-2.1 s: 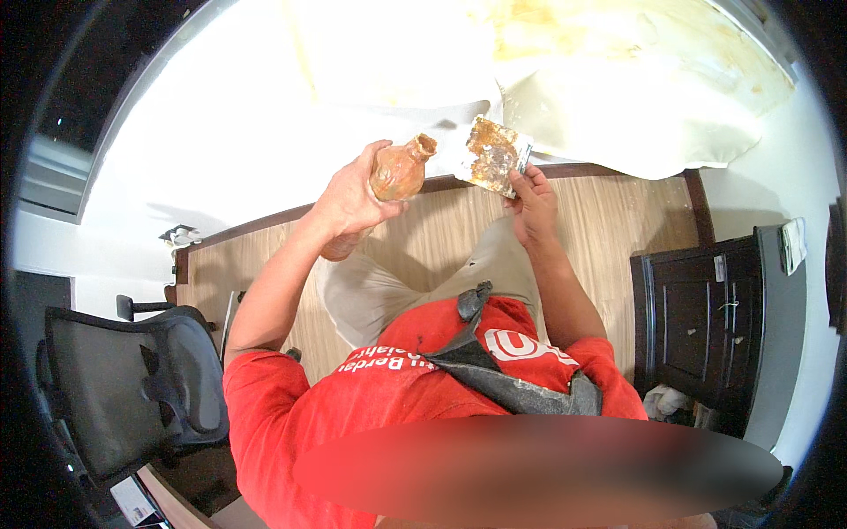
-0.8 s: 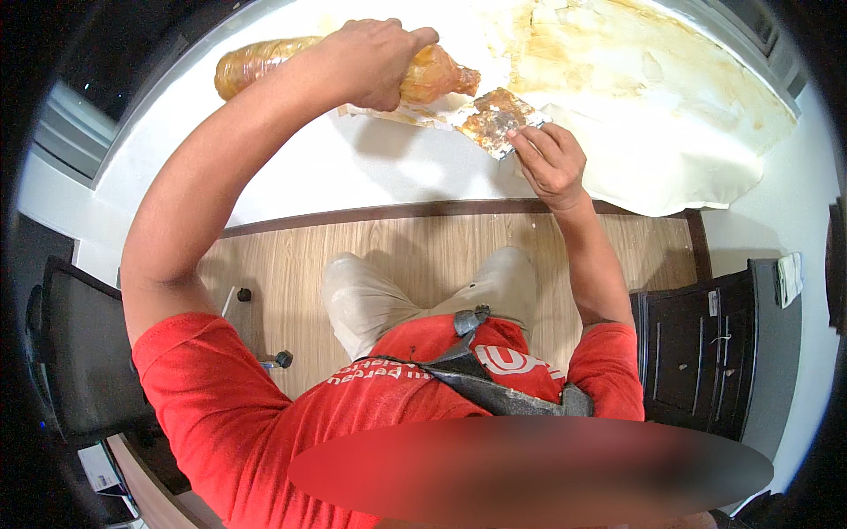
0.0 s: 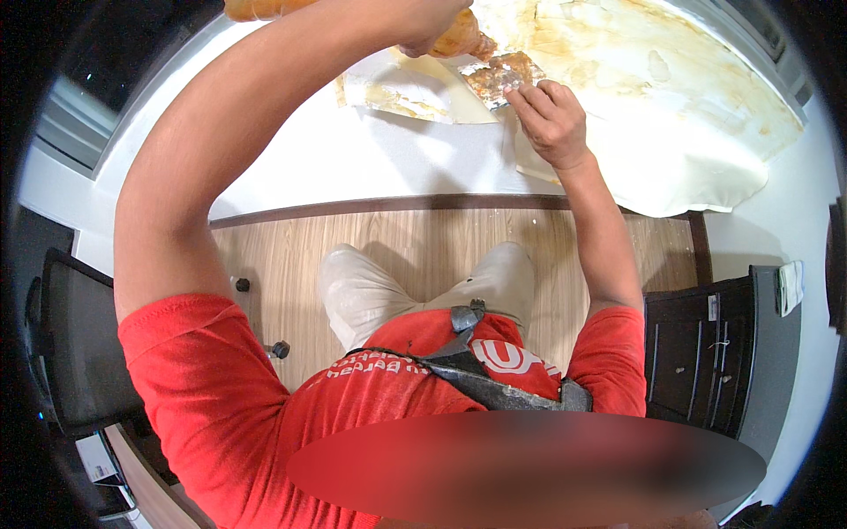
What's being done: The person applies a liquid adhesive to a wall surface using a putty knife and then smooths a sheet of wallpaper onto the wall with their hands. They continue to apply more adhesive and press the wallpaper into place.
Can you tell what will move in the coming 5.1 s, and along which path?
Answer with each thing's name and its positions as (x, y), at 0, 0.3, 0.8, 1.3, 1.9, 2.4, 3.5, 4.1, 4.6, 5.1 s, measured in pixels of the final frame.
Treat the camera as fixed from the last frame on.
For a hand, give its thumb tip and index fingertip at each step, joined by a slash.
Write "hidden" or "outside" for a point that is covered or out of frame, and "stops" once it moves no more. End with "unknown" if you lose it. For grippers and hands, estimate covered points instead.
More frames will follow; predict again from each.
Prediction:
plastic bottle of amber adhesive: (364, 16) (449, 39) (473, 38) (479, 39) (481, 35) (474, 27) (471, 29) (470, 33) (471, 36) (475, 30)
glue-stained putty knife: (504, 79) (502, 77) (505, 74) (504, 70) (499, 67) (495, 62) (487, 57) (487, 58) (481, 58) (496, 58)
left hand: (416, 37)/(441, 11) (462, 43)/(443, 22) (494, 50)/(466, 20) (488, 49)/(467, 16) (488, 42)/(469, 2) (482, 36)/outside (469, 31)/outside (469, 25)/outside (463, 17)/outside (469, 35)/outside
right hand: (521, 105)/(510, 91) (524, 101)/(514, 87) (522, 97)/(510, 82) (520, 93)/(510, 79) (518, 89)/(504, 74) (513, 82)/(503, 71) (508, 76)/(496, 66) (510, 77)/(498, 67) (507, 77)/(493, 66) (511, 73)/(501, 64)

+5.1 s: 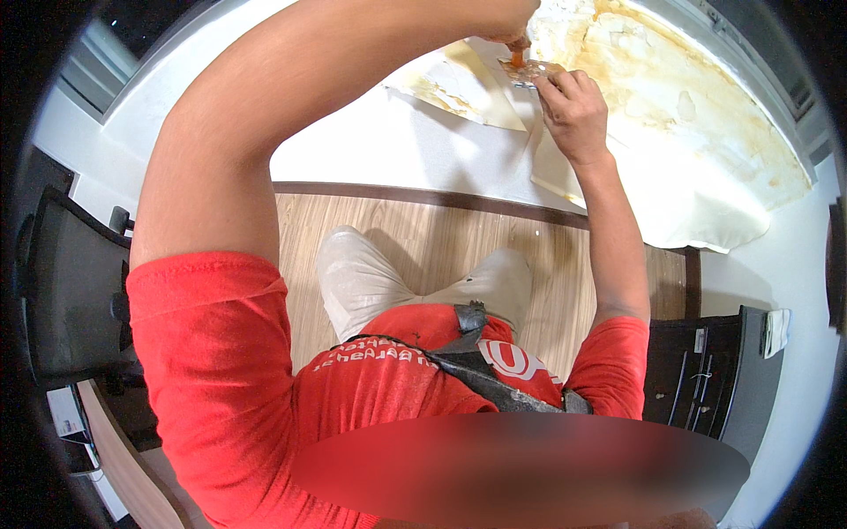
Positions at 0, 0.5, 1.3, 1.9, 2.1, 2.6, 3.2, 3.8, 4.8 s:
plastic bottle of amber adhesive: (516, 42) (412, 60) (381, 106) (401, 129) (415, 127) (420, 119) (431, 122) (428, 117) (432, 111)
glue-stained putty knife: (531, 73) (531, 68) (537, 55) (535, 52) (530, 52) (519, 20) (531, 61) (510, 25) (519, 78)
left hand: (511, 46)/(497, 2) (460, 69)/(497, 62) (449, 86)/(443, 75) (462, 109)/(439, 91) (468, 105)/(444, 84) (470, 84)/(456, 78) (478, 90)/(465, 75) (474, 85)/(460, 70) (479, 77)/(469, 61)
right hand: (542, 89)/(534, 79) (546, 85)/(541, 72) (561, 74)/(559, 63) (561, 69)/(558, 57) (555, 69)/(551, 57) (543, 6)/(552, 7) (555, 71)/(553, 61) (528, 34)/(530, 25) (537, 78)/(536, 75)

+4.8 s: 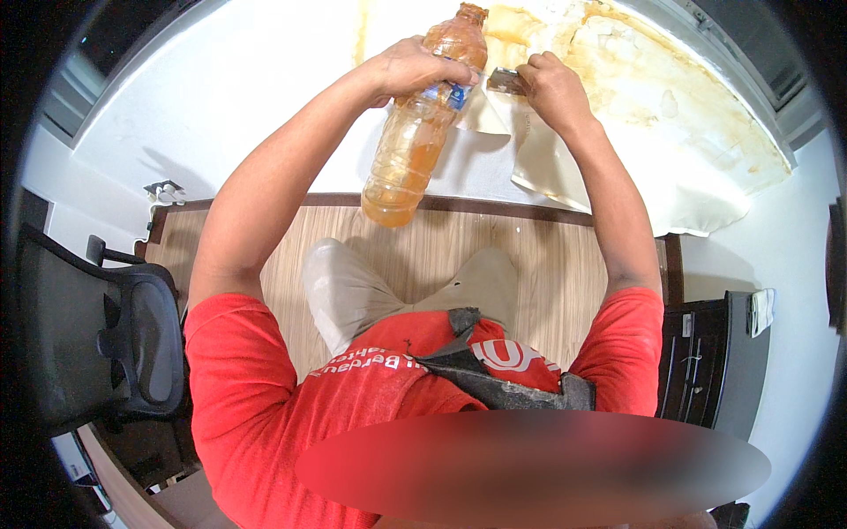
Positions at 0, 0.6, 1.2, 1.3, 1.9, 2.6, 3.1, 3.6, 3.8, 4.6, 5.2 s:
plastic bottle of amber adhesive: (422, 118) (419, 109) (416, 114) (419, 114) (424, 115) (411, 103) (416, 107) (415, 106) (414, 107) (429, 120) (435, 130)
glue-stained putty knife: (507, 82) (532, 43) (509, 95) (508, 95) (538, 65) (498, 31) (591, 23) outside outside outside outside
left hand: (472, 83)/(458, 65) (465, 77)/(452, 56) (464, 82)/(453, 60) (467, 82)/(456, 58) (464, 86)/(448, 54) (453, 73)/(434, 45) (461, 80)/(442, 49) (457, 76)/(442, 43) (464, 77)/(452, 45) (471, 95)/(448, 60) (476, 110)/(456, 75)
right hand: (526, 81)/(524, 78) (550, 53)/(557, 44) (518, 97)/(534, 95) (515, 96)/(528, 94) (551, 74)/(561, 69) (515, 31)/(524, 25) (599, 34)/(610, 30) outside outside outside outside

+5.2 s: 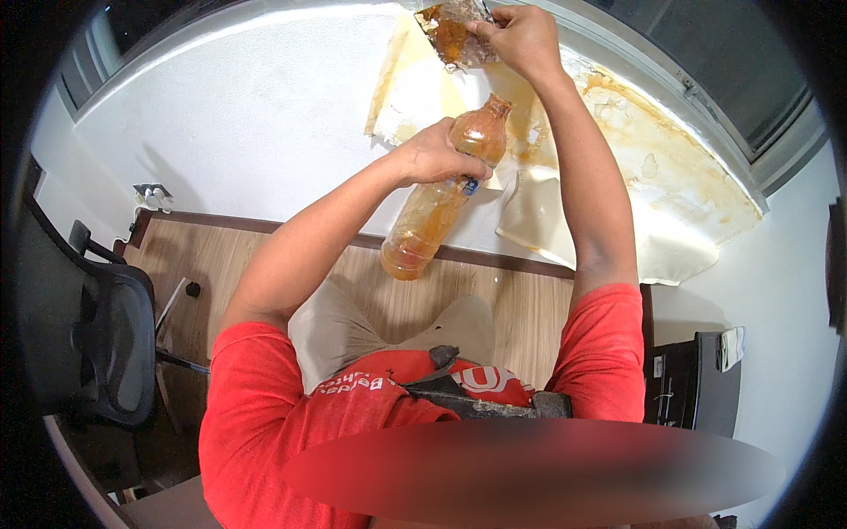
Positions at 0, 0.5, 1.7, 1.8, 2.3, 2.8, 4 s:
plastic bottle of amber adhesive: (445, 186) (451, 190) (441, 188) (444, 192) (447, 175) (460, 161) (453, 118)
glue-stained putty knife: (457, 33) (547, 60) (526, 95) (572, 105) (529, 128) (629, 113) (526, 147)
left hand: (486, 175)/(468, 136) (492, 181)/(478, 140) (479, 180)/(472, 128) (480, 183)/(474, 135) (486, 166)/(477, 120) (506, 148)/(498, 118) (515, 104)/(502, 88)
right hand: (475, 22)/(489, 24) (560, 56)/(575, 63) (541, 97)/(552, 99) (585, 109)/(596, 112) (540, 131)/(549, 128) (638, 115)/(647, 119) (538, 147)/(542, 147)

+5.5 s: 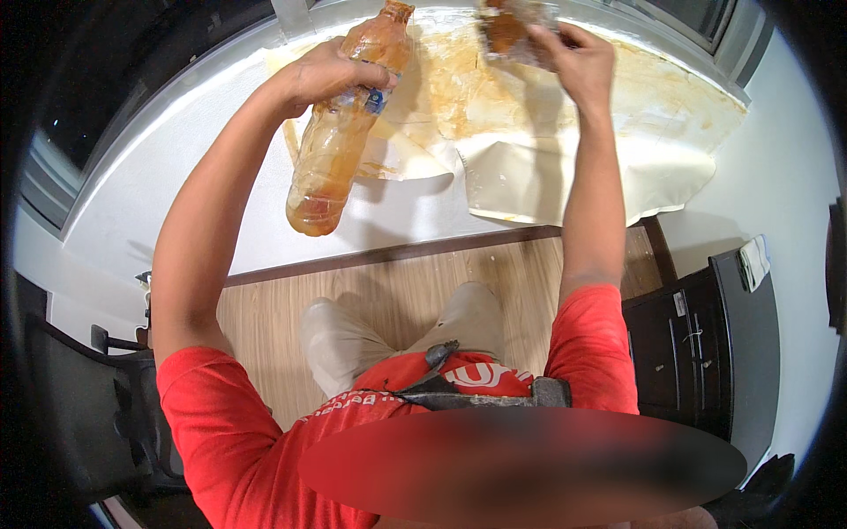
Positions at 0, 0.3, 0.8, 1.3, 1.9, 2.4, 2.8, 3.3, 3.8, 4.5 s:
plastic bottle of amber adhesive: (347, 119) (344, 119) (348, 114) (352, 111) (347, 130) (368, 165) (368, 138) (291, 18) outside outside
glue-stained putty knife: (516, 32) (484, 40) (559, 51) (509, 79) (520, 31) (596, 47) (581, 69) (559, 77) (566, 85) (652, 106)
left hand: (394, 84)/(382, 66) (389, 86)/(371, 66) (397, 82)/(378, 62) (408, 80)/(394, 64) (401, 114)/(388, 75) (401, 146)/(391, 95) (395, 159)/(372, 87) (325, 22)/outside outside outside
right hand: (528, 29)/(544, 30) (494, 32)/(513, 34) (572, 53)/(581, 55) (534, 97)/(533, 85) (547, 53)/(547, 41) (616, 48)/(619, 62) (599, 64)/(606, 77) (573, 64)/(579, 79) (580, 78)/(587, 92) (661, 101)/(659, 108)

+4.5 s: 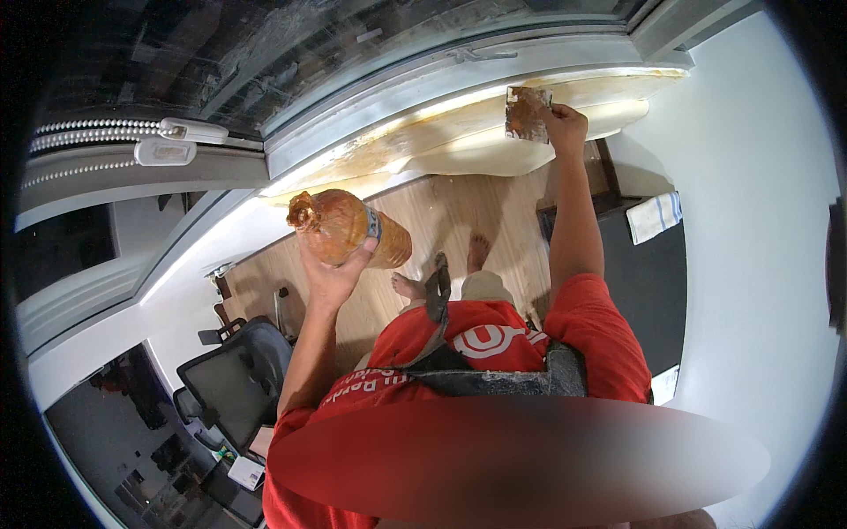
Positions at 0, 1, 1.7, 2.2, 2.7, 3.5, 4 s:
plastic bottle of amber adhesive: (349, 231) (366, 229) (369, 224) (400, 211) (406, 207) (409, 210) (435, 191)
glue-stained putty knife: (528, 114) (521, 110) (517, 113) (553, 139) (587, 148) (603, 153) (603, 148)
left hand: (369, 239)/(326, 206) (385, 238)/(341, 203) (387, 233)/(342, 198) (416, 223)/(367, 177) (422, 207)/(401, 160) (438, 209)/(426, 166) (473, 186)/(446, 150)
right hand: (537, 108)/(539, 110) (529, 123)/(535, 126) (529, 120)/(528, 127) (564, 146)/(559, 154) (598, 160)/(590, 164) (612, 163)/(607, 170) (613, 156)/(611, 158)

